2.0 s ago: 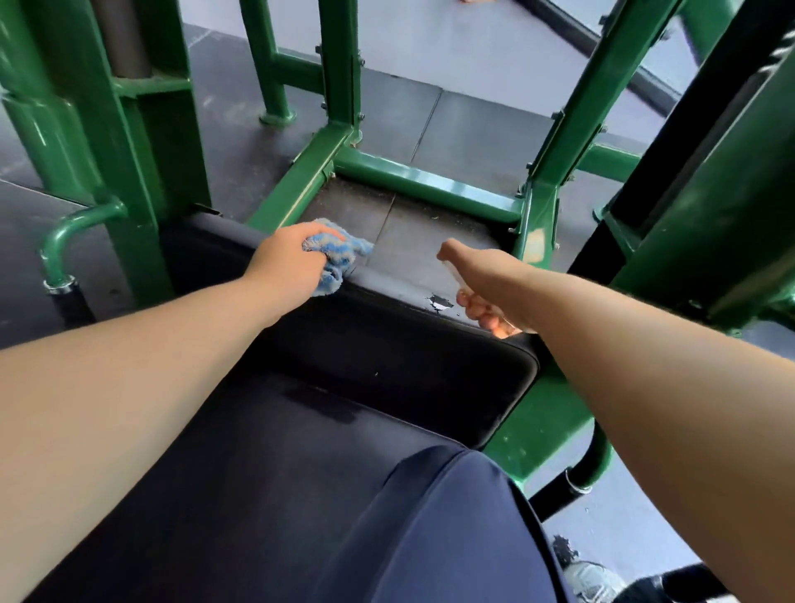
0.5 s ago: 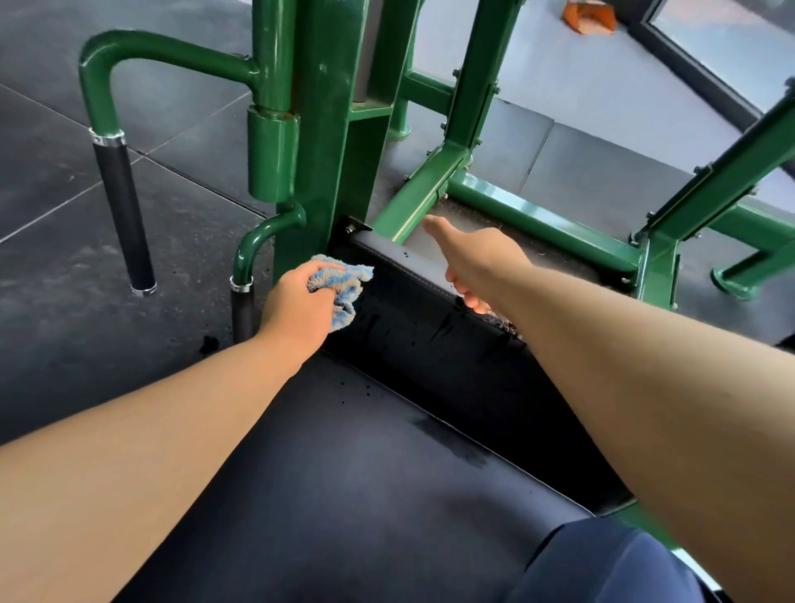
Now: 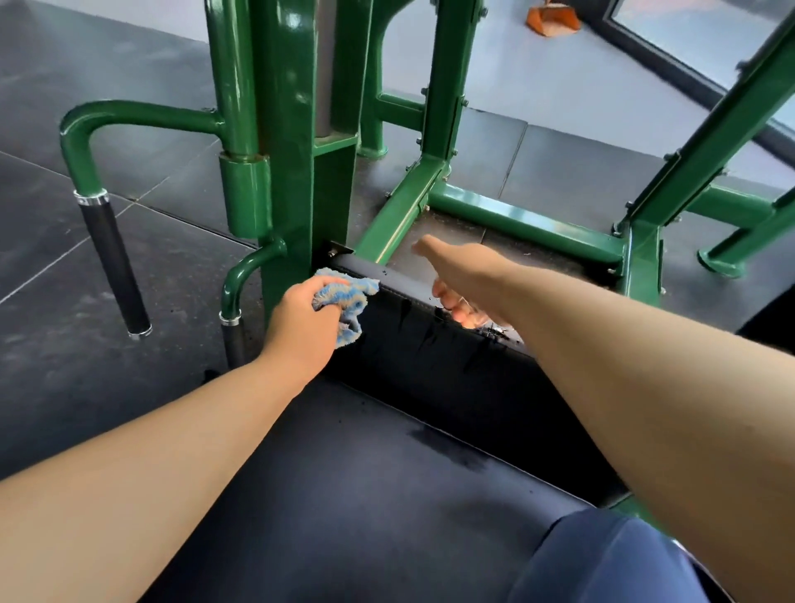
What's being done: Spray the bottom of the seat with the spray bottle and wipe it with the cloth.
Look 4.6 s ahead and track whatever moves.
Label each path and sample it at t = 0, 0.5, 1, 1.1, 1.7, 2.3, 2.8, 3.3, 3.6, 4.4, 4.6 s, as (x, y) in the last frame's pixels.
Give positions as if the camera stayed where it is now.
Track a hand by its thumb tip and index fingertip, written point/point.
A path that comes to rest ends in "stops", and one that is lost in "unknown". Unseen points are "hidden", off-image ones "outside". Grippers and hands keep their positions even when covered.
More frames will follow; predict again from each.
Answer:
blue and grey patterned cloth: (345, 302) (750, 488) outside outside outside outside (691, 401) (609, 365) (673, 368) (550, 322) (633, 363)
small clear spray bottle: (470, 302) outside outside outside outside outside hidden hidden hidden hidden hidden
left hand: (328, 309)/(353, 289) (738, 469)/(769, 465) outside outside outside outside (700, 382)/(729, 350) (505, 309)/(496, 320) stops
right hand: (418, 244)/(436, 290) outside outside outside outside outside (729, 402)/(720, 370) (570, 354)/(557, 340) (676, 379)/(669, 372) (561, 340)/(551, 333) (635, 364)/(628, 365)

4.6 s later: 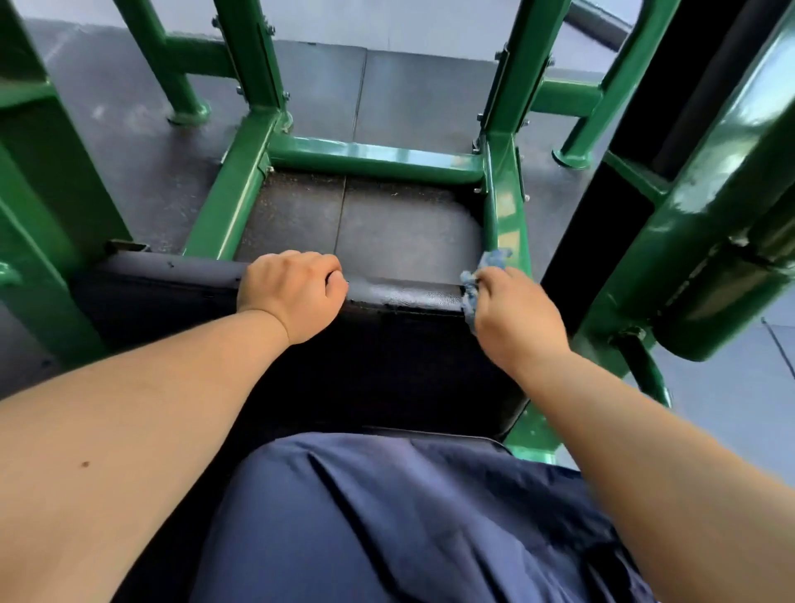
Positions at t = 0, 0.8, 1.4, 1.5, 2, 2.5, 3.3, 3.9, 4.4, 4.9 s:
blue and grey patterned cloth: (479, 285) (190, 309) (148, 316) (162, 323) (147, 313) (197, 253) (161, 290) (300, 283) (400, 278) (479, 293)
left hand: (334, 266)/(333, 273) (191, 249)/(209, 258) (141, 242)/(159, 254) (172, 240)/(178, 257) (127, 239)/(140, 270) (204, 251)/(213, 257) (190, 233)/(181, 261) (178, 242)/(145, 256) (387, 214)/(390, 218) (296, 249)/(308, 265)
right hand: (480, 286)/(478, 288) (382, 261)/(392, 291) (382, 263)/(388, 292) (382, 264)/(391, 293) (382, 265)/(392, 295) (318, 257)/(330, 285) (380, 263)/(402, 294) (378, 262)/(397, 290) (422, 212)/(404, 235) (469, 275)/(478, 290)

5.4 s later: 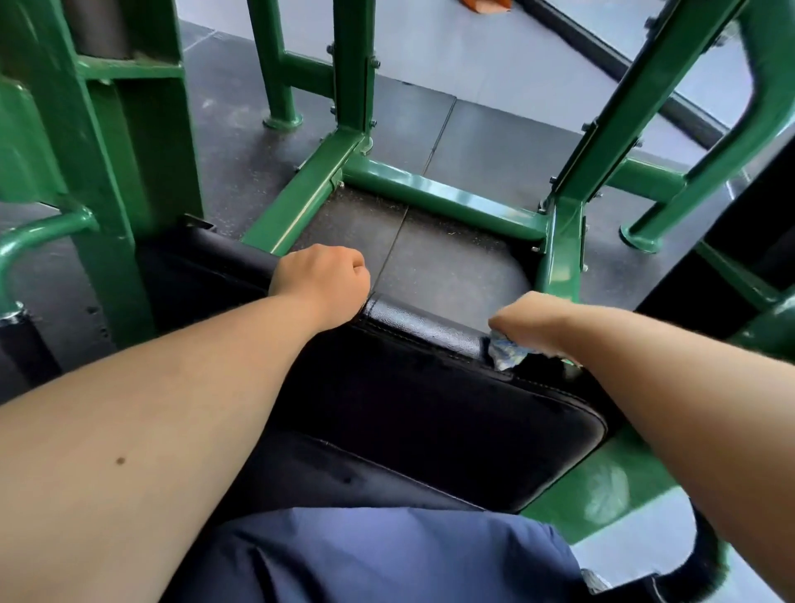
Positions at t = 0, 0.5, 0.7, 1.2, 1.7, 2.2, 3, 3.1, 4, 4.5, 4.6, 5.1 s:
blue and grey patterned cloth: (507, 351) (536, 368) (479, 350) (521, 392) (242, 267) (152, 299) (185, 342) (160, 319) (185, 320) (157, 267) (198, 279) (229, 302)
left hand: (347, 262)/(355, 278) (343, 260)/(353, 275) (345, 261)/(353, 274) (352, 265)/(367, 272) (207, 278)/(201, 247) (174, 302)/(137, 282) (205, 341)/(172, 336) (185, 320)/(153, 302) (206, 336)/(189, 316) (189, 291)/(167, 271) (234, 300)/(213, 277) (256, 346)/(246, 298)
right hand: (507, 330)/(515, 343) (528, 336)/(524, 345) (490, 335)/(481, 335) (517, 367)/(513, 351) (263, 220)/(248, 206) (194, 227)/(223, 243) (189, 240)/(236, 251) (185, 240)/(234, 251) (187, 237)/(235, 250) (206, 220)/(225, 253) (214, 216)/(233, 254) (240, 219)/(235, 223)

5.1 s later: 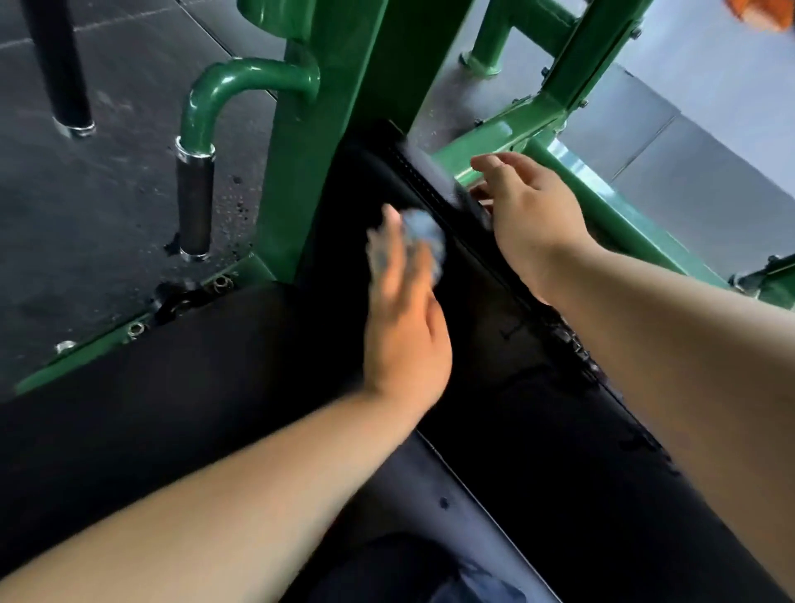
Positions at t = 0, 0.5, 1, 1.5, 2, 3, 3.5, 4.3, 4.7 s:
blue and grey patterned cloth: (416, 246) (381, 360) (397, 332) (396, 329) (402, 350) (492, 392) (531, 401) (549, 549) (586, 600)
left hand: (421, 311)/(435, 250) (330, 311)/(379, 291) (469, 177)/(487, 193) (462, 174)/(482, 197) (457, 172)/(478, 198) (540, 244)/(535, 263) (538, 241)/(534, 262) (692, 366)/(636, 368) (682, 362)/(635, 368)
right hand: (482, 154)/(462, 155) (422, 349)/(399, 327) (415, 346)/(400, 327) (414, 357)/(403, 345) (421, 389)/(416, 369) (518, 436)/(488, 415) (556, 454)/(515, 418) (555, 596)/(536, 575) outside

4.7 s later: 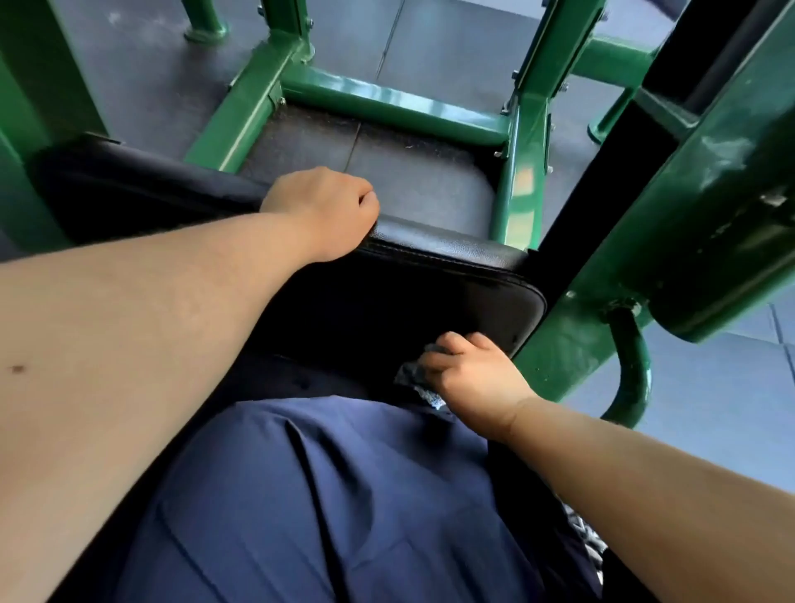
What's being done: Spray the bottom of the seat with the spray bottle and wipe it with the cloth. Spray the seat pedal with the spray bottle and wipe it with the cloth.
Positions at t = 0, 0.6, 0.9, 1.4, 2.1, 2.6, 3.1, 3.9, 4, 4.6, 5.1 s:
blue and grey patterned cloth: (424, 378) (472, 266) (491, 344) (467, 342) (507, 392) (530, 380) (471, 386) outside hidden hidden hidden
left hand: (366, 188)/(355, 211) (443, 253)/(455, 232) (464, 330)/(479, 332) (462, 382)/(490, 373) (496, 367)/(484, 377) (504, 372)/(491, 377) (448, 397)/(436, 419) outside unknown
right hand: (434, 383)/(429, 386) (523, 197)/(484, 178) (453, 229)/(454, 238) (466, 218)/(465, 230) (469, 223)/(458, 235) (457, 213)/(458, 231) (460, 218)/(461, 239) outside unknown

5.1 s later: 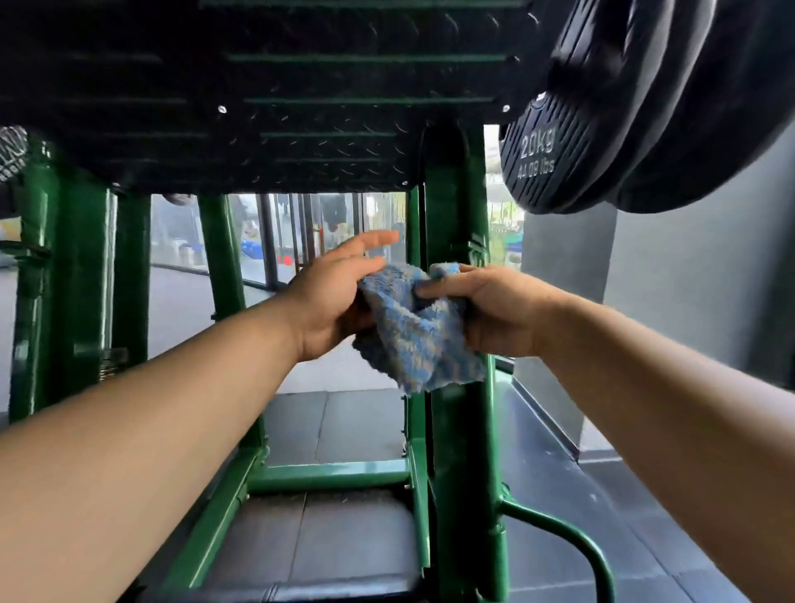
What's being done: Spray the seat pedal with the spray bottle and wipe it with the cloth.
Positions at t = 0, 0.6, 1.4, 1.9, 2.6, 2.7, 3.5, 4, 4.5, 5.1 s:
blue and grey patterned cloth: (420, 326) (707, 552) outside outside outside outside outside outside (575, 431) (358, 274)
small clear spray bottle: hidden outside outside outside outside outside outside outside (691, 503) (468, 241)
left hand: (377, 261)/(397, 236) (669, 524)/(677, 519) outside outside outside outside outside (666, 591)/(683, 577) (580, 398)/(567, 378) (357, 185)/(367, 212)
right hand: (406, 292)/(395, 290) (754, 599)/(714, 550) outside outside outside outside outside outside (610, 449)/(611, 436) (412, 161)/(414, 181)

